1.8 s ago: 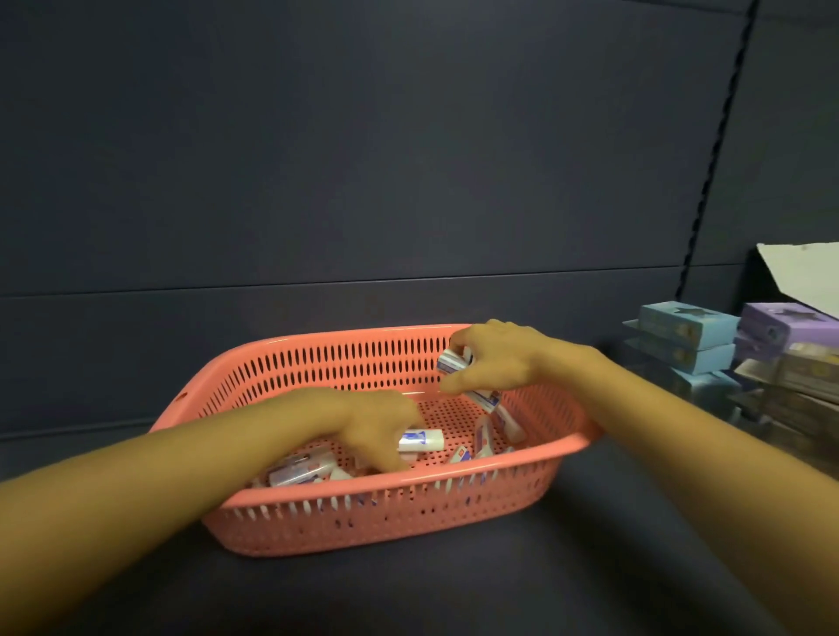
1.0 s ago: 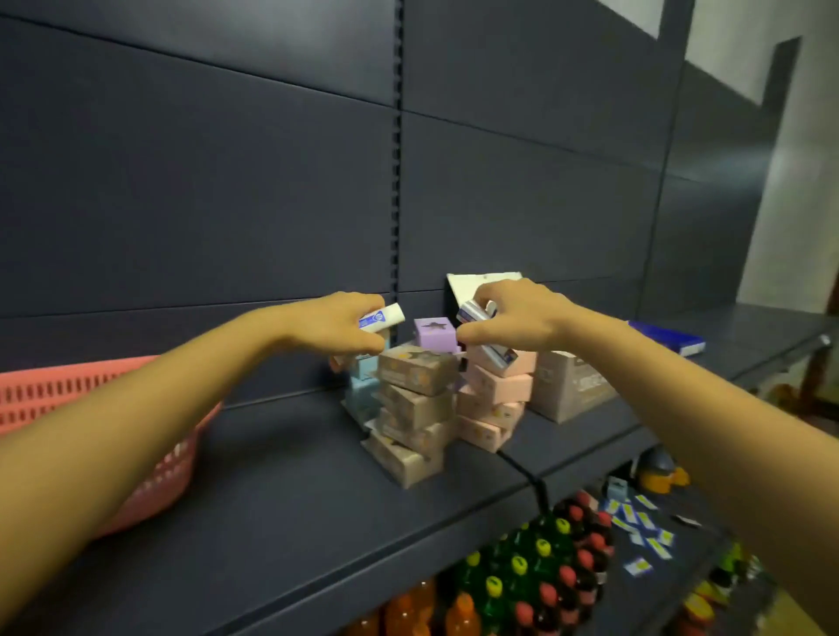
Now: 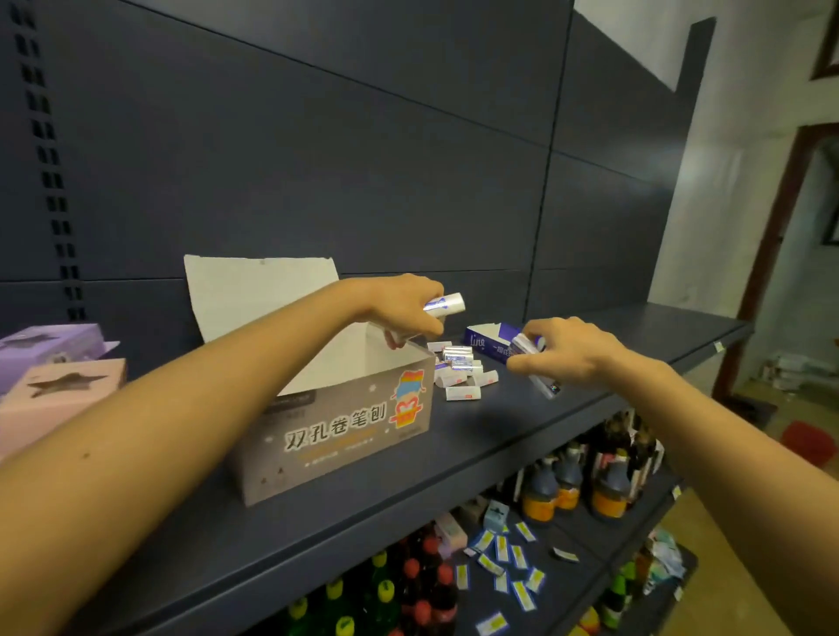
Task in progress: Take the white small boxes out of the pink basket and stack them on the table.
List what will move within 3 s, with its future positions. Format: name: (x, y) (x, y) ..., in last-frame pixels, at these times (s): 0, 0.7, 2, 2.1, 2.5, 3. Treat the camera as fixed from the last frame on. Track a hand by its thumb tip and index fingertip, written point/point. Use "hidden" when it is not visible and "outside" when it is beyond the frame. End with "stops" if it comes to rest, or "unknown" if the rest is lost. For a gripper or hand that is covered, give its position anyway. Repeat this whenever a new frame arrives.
handful of small white boxes: (534, 361) (472, 352) hidden hidden hidden hidden
left hand: (438, 330)/(438, 316) (452, 330)/(440, 318) (373, 271)/(354, 260) (331, 269)/(309, 260) outside unknown
right hand: (503, 363)/(520, 354) (470, 358)/(466, 342) (405, 294)/(385, 279) (382, 296)/(359, 280) (143, 335)/(108, 311) outside

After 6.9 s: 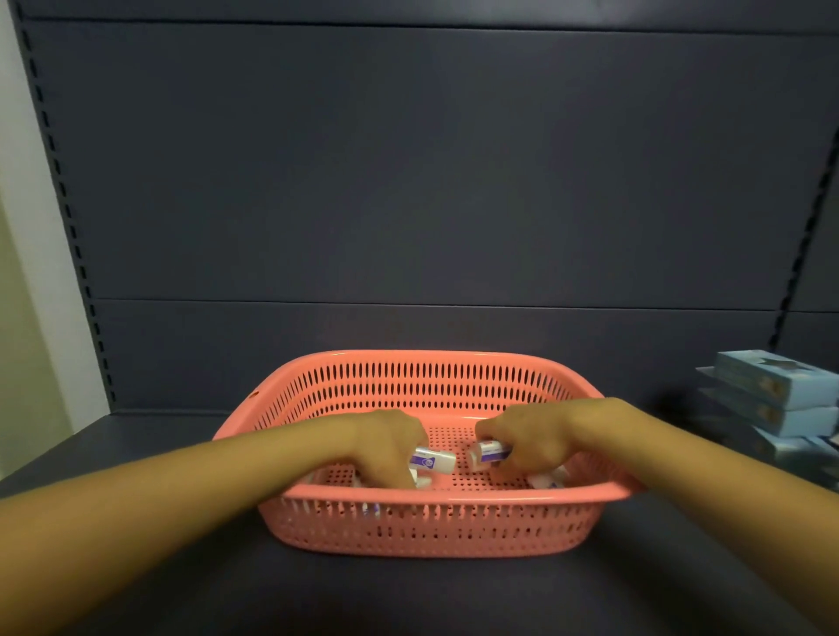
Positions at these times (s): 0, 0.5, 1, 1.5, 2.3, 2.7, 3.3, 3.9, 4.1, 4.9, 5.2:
handful of small white boxes: (430, 463) (467, 384) outside outside outside outside outside outside hidden hidden hidden
handful of small white boxes: (489, 455) (571, 382) outside hidden outside outside hidden hidden hidden hidden hidden
left hand: (415, 484)/(409, 472) (457, 421)/(465, 411) outside outside outside outside outside outside outside outside outside
right hand: (487, 469)/(486, 458) (561, 399)/(559, 386) outside unknown

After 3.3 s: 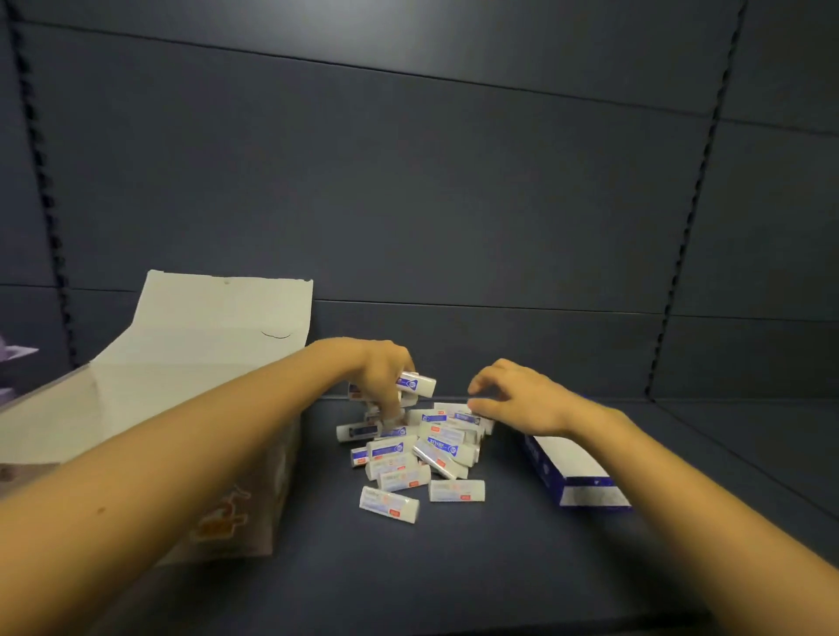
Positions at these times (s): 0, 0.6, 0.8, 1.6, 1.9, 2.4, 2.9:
handful of small white boxes: (412, 387) (408, 419) hidden hidden hidden hidden hidden
left hand: (395, 416)/(402, 398) (422, 425)/(414, 391) (388, 371)/(377, 351) outside outside outside outside
right hand: (465, 400)/(466, 390) (469, 392)/(465, 387) (426, 377)/(420, 366) outside outside outside outside

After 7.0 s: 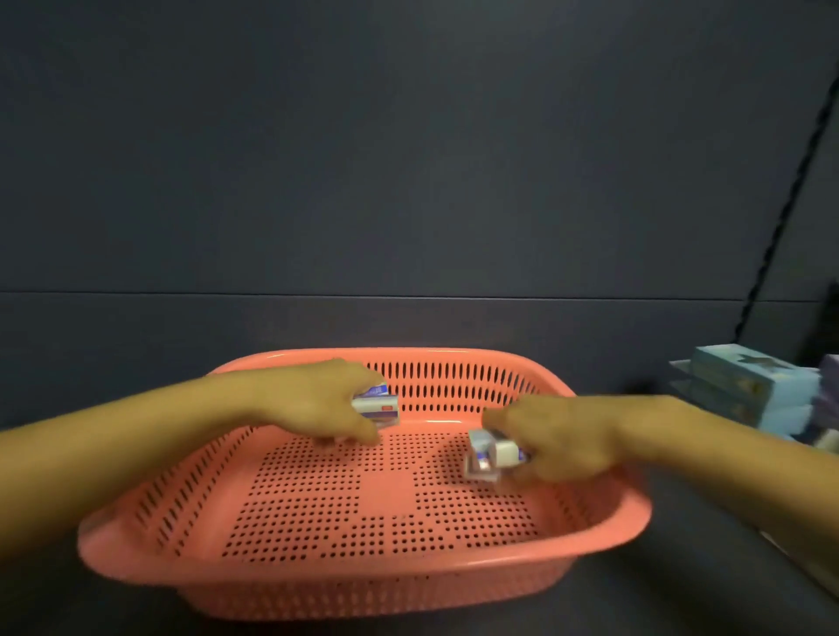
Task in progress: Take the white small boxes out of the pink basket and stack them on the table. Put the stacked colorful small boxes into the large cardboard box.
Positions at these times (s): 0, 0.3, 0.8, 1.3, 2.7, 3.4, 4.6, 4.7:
handful of small white boxes: hidden (455, 357) outside outside outside hidden hidden hidden
handful of small white boxes: hidden (578, 370) outside outside outside hidden hidden hidden

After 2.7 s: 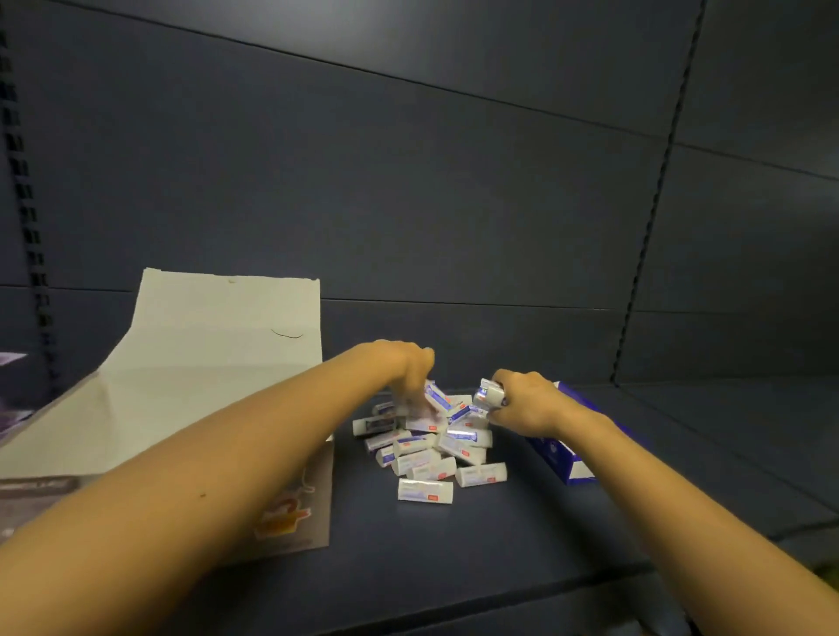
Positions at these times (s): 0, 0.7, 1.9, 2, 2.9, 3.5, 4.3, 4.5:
small blue star-window box: outside outside outside outside outside outside (100, 358) (116, 396)
small purple star-window box: outside outside outside outside outside outside (225, 358) (226, 386)
left hand: (429, 406)/(423, 365) (257, 311)/(251, 296) outside outside outside outside (110, 371)/(111, 324) (128, 398)/(132, 350)
right hand: (486, 413)/(488, 391) (385, 345)/(387, 325) outside outside/(8, 324) outside outside (215, 359)/(241, 324) (215, 386)/(237, 348)

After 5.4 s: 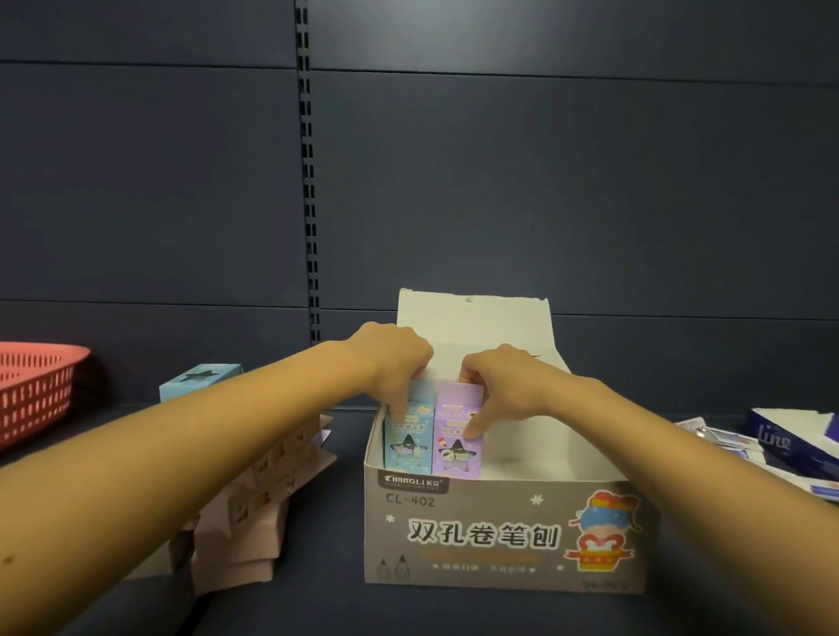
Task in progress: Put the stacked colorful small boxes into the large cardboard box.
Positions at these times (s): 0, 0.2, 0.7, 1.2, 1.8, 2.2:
small pink star-window box: (278, 455) (278, 455) (278, 455) (278, 455) (252, 412) (292, 366)
left hand: (409, 414)/(416, 369) (411, 410)/(418, 368) (379, 334)/(364, 330) (190, 333)/(178, 334) (199, 407)/(159, 433) (202, 414)/(186, 427)
right hand: (459, 433)/(463, 388) (456, 418)/(459, 376) (448, 375)/(443, 368) (253, 388)/(312, 409) (236, 384)/(267, 402) (266, 336)/(309, 349)

